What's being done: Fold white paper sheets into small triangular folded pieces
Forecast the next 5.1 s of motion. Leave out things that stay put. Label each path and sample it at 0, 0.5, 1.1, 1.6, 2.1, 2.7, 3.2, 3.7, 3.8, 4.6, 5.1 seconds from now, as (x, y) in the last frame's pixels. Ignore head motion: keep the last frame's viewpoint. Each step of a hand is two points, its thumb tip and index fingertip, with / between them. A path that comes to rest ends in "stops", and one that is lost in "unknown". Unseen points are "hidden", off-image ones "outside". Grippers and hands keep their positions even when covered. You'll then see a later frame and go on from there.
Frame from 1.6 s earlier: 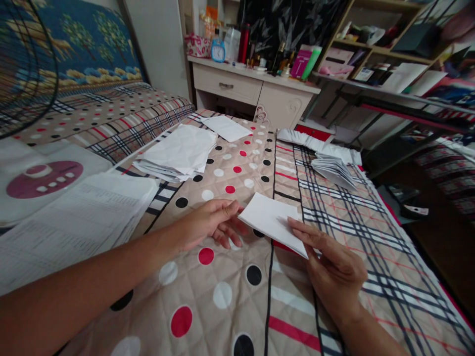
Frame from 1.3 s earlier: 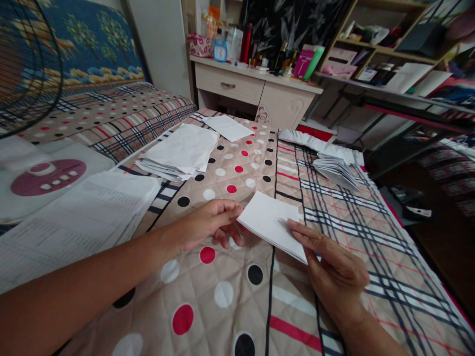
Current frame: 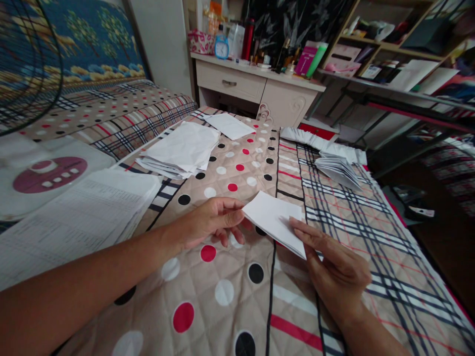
folded white paper sheet: (275, 220) (260, 214) (279, 201) (280, 200) (289, 198) (285, 198) (258, 211) (256, 212) (257, 212) (261, 224) (257, 222)
left hand: (248, 214)/(254, 218) (253, 222)/(249, 216) (253, 219)/(246, 207) (241, 200)/(241, 195) (245, 204)/(242, 207) (244, 203)/(240, 204) (246, 209)/(242, 197) (244, 209)/(237, 185) (245, 210)/(237, 181) (234, 203)/(246, 208) (250, 245)/(262, 221)
right hand: (302, 245)/(295, 233) (285, 257)/(273, 235) (311, 215)/(316, 193) (298, 211)/(295, 196) (308, 218)/(310, 204) (293, 219)/(307, 196) (251, 251)/(262, 205) (270, 234)/(278, 199) (289, 218)/(293, 197) (288, 227)/(271, 222) (277, 241)/(261, 218)

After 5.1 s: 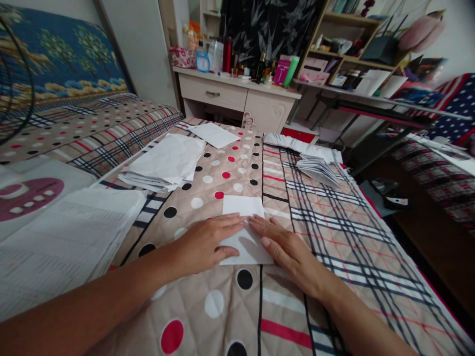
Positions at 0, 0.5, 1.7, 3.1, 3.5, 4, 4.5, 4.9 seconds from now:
folded white paper sheet: (244, 227) (243, 230) (242, 225) (246, 222) (246, 222) (245, 221) (248, 216) (254, 211)
left hand: (239, 251)/(249, 226) (236, 258)/(238, 205) (228, 231)/(246, 222) (236, 219)/(225, 220) (236, 216)/(228, 214) (237, 221)/(230, 211) (244, 209)/(236, 207) (242, 201)/(240, 202)
right hand: (264, 244)/(247, 223) (250, 259)/(254, 216) (272, 256)/(258, 247) (260, 217)/(265, 221) (260, 217)/(266, 220) (261, 217)/(266, 221) (266, 210)/(270, 216) (279, 205)/(279, 213)

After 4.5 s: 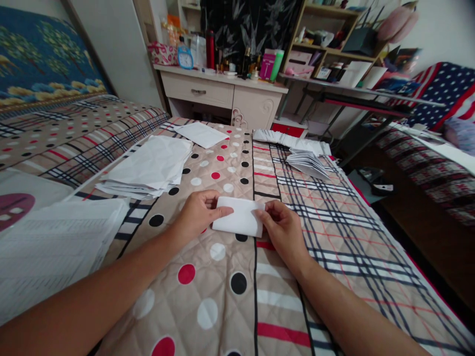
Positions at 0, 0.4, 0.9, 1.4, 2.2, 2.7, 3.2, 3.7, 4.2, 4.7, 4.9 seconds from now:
left hand: (235, 210)/(227, 208) (231, 202)/(230, 203) (228, 206)/(228, 206) (230, 204)/(228, 207) (225, 199)/(220, 209) (229, 203)/(228, 207) stops
right hand: (257, 210)/(261, 215) (269, 204)/(269, 211) (271, 202)/(269, 200) (260, 205)/(266, 193) (261, 209)/(263, 212) (266, 204)/(269, 212) (269, 203)/(274, 214) (269, 204)/(276, 214) (270, 204)/(277, 215) (267, 204)/(277, 213) (267, 205)/(286, 206)

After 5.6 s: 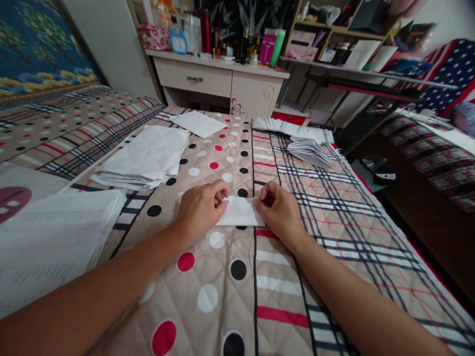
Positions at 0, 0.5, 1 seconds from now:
left hand: (225, 200)/(226, 197) (232, 207)/(240, 215) (246, 221)/(244, 208)

